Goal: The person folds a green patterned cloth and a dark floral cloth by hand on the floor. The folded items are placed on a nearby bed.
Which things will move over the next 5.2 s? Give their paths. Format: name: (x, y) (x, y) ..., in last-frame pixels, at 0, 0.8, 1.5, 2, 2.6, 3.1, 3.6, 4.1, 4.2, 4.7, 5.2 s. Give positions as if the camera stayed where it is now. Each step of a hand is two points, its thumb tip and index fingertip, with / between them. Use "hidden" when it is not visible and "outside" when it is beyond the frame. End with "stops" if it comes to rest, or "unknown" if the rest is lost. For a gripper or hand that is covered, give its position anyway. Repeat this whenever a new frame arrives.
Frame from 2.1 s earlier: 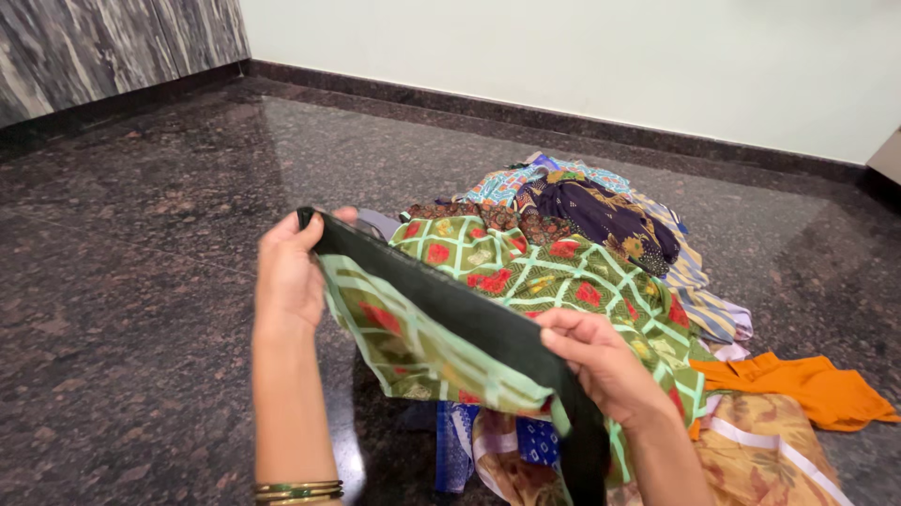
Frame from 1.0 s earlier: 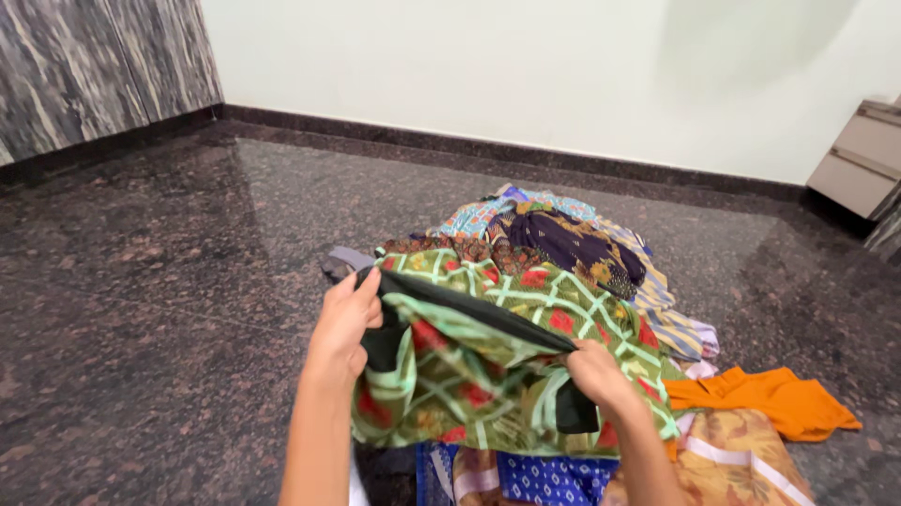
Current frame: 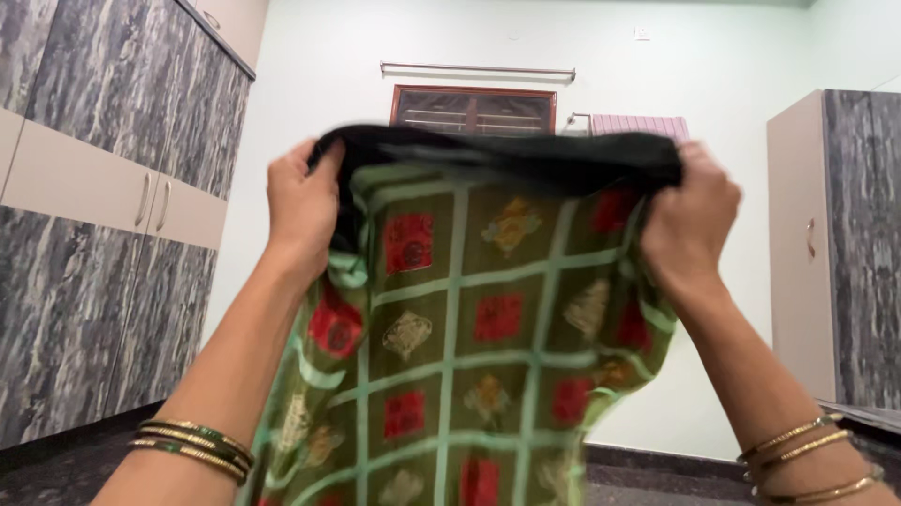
green checked saree with dark border: (458, 323) outside outside outside outside stops
left hand: (338, 160)/(350, 167) (305, 487)/(307, 475) outside outside outside outside outside outside stops
right hand: (675, 195)/(654, 181) outside outside outside outside outside outside outside outside outside outside

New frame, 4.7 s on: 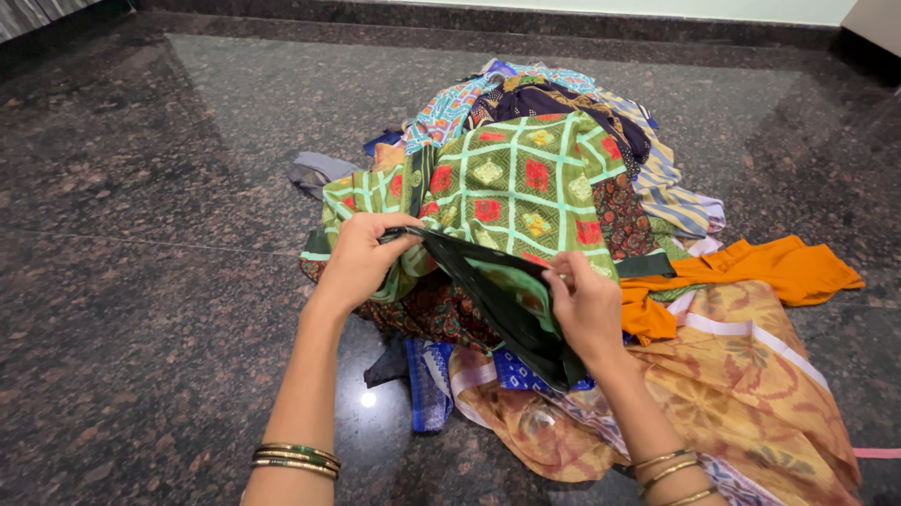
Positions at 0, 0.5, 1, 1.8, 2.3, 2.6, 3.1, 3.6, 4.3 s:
left hand: (413, 240)/(420, 231) (412, 238)/(419, 229) (408, 237)/(416, 229) (425, 235)/(430, 226) (442, 243)/(450, 238) (450, 247)/(459, 245) (455, 243)/(462, 242) (402, 227)/(408, 227) (416, 219)/(423, 220)
right hand: (546, 277)/(555, 271) (491, 315)/(507, 299) (513, 303)/(515, 298) (489, 319)/(511, 302) (479, 314)/(502, 301) (487, 305)/(498, 301) (494, 295)/(504, 291) (508, 292)/(509, 286) (500, 292)/(504, 288)

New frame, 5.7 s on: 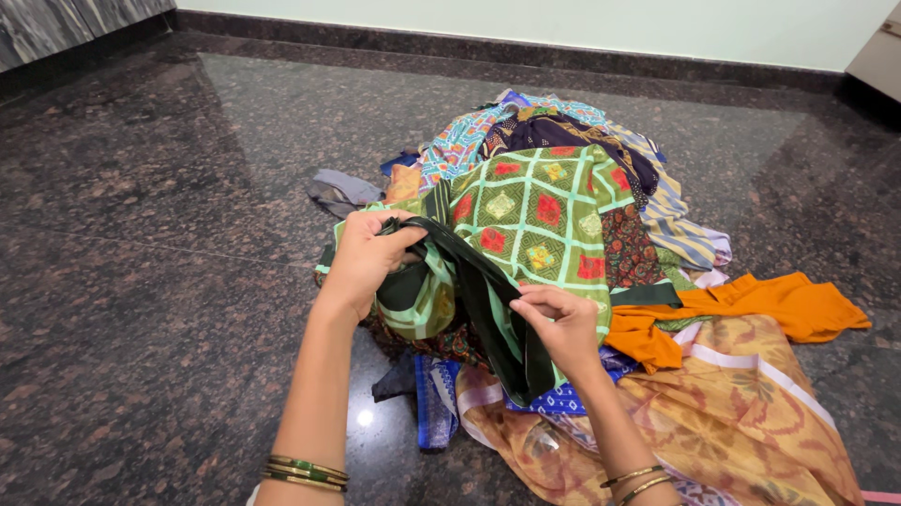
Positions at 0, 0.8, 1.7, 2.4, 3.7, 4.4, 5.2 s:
green checked saree with dark border: (493, 256) (491, 260) (491, 259) (488, 258) (490, 255) (473, 245) (468, 261)
left hand: (421, 231)/(427, 232) (425, 224)/(433, 224) (434, 221)/(444, 226) (424, 222)/(433, 224) (382, 222)/(393, 221) (493, 277)/(497, 287) (455, 298)/(455, 287)
right hand: (520, 305)/(522, 299) (532, 286)/(535, 284) (493, 314)/(502, 305) (502, 303)/(512, 303) (511, 292)/(520, 278) (507, 304)/(508, 280) (538, 353)/(530, 330)

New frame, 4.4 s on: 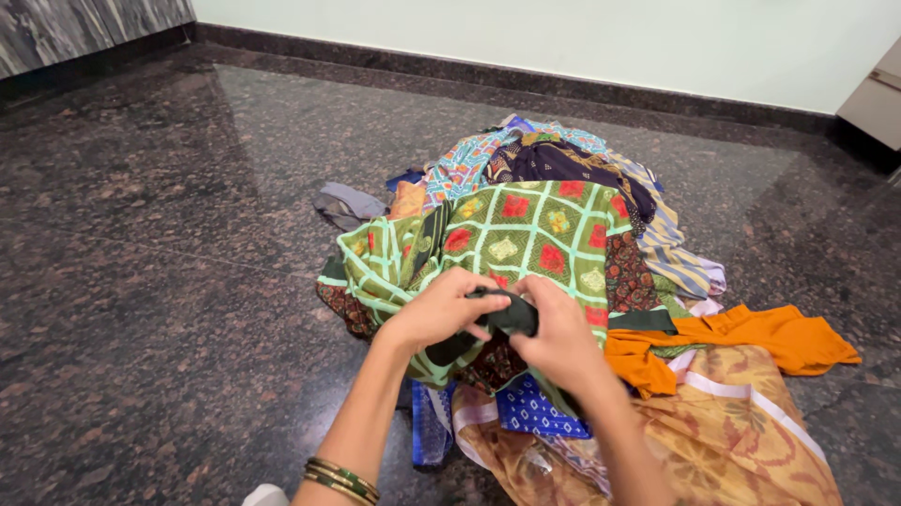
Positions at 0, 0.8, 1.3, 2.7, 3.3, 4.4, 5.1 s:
left hand: (504, 299)/(507, 309) (465, 318)/(466, 307) (488, 309)/(488, 300) (504, 301)/(501, 297) (494, 295)/(491, 290) (514, 308)/(511, 302) (508, 304)/(506, 296)
right hand: (517, 328)/(518, 304) (543, 380)/(537, 357) (520, 368)/(536, 350) (586, 348)/(584, 343) (587, 343)/(585, 334) (591, 360)/(593, 356) (602, 356)/(608, 347)

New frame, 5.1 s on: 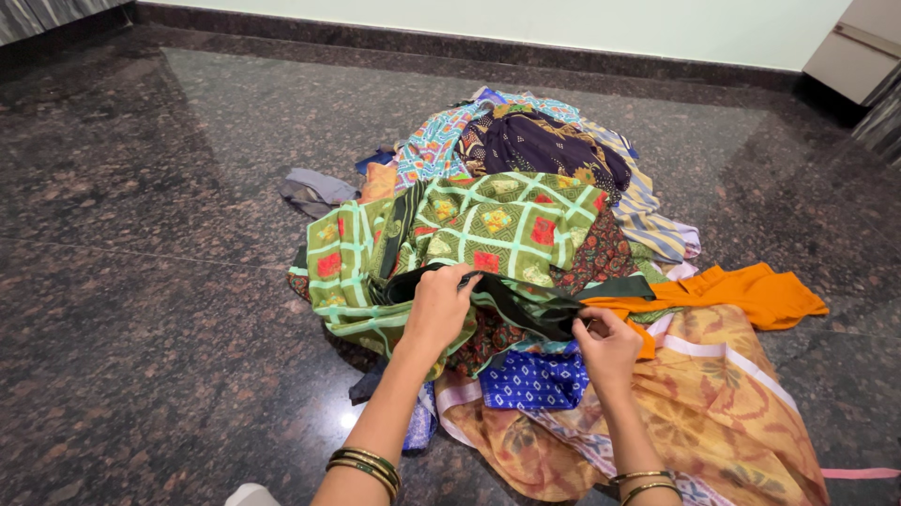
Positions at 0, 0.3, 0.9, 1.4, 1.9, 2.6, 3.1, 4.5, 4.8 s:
green checked saree with dark border: (459, 259) (458, 258) (456, 256) (457, 257) (456, 258) (427, 262) (444, 263) outside outside
left hand: (477, 277)/(475, 269) (478, 278)/(475, 276) (476, 273)/(474, 268) (473, 285)/(472, 277) (428, 249)/(424, 248) (390, 264)/(387, 270) (403, 310)/(394, 300) outside outside
right hand: (576, 319)/(581, 309) (577, 322)/(582, 308) (604, 298)/(609, 298) (611, 296)/(614, 292) (581, 301)/(566, 289) (558, 267)/(566, 268) (691, 150)/(685, 137) unknown

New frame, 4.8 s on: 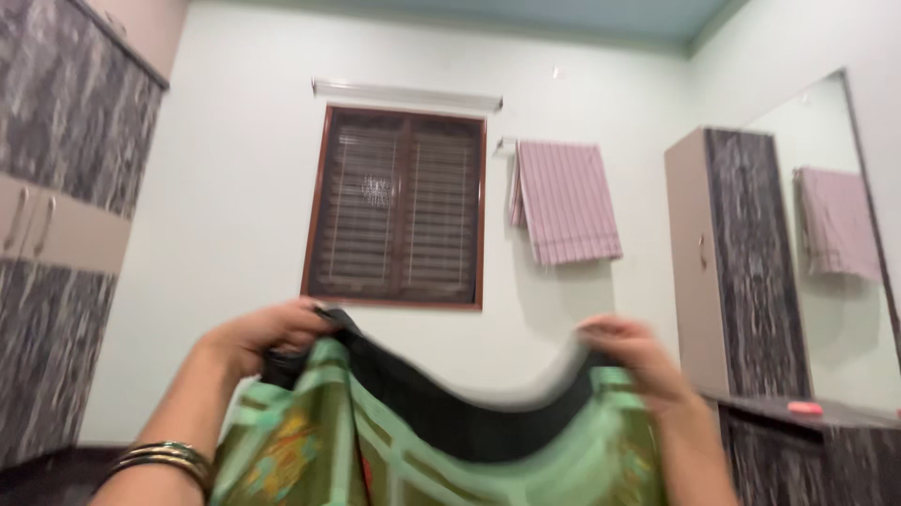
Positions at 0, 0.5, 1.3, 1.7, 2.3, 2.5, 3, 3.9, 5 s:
green checked saree with dark border: (443, 464) outside outside outside outside outside outside outside outside
left hand: (330, 322)/(329, 324) outside outside outside outside outside outside outside outside
right hand: (590, 339)/(583, 330) outside outside outside outside outside outside outside outside

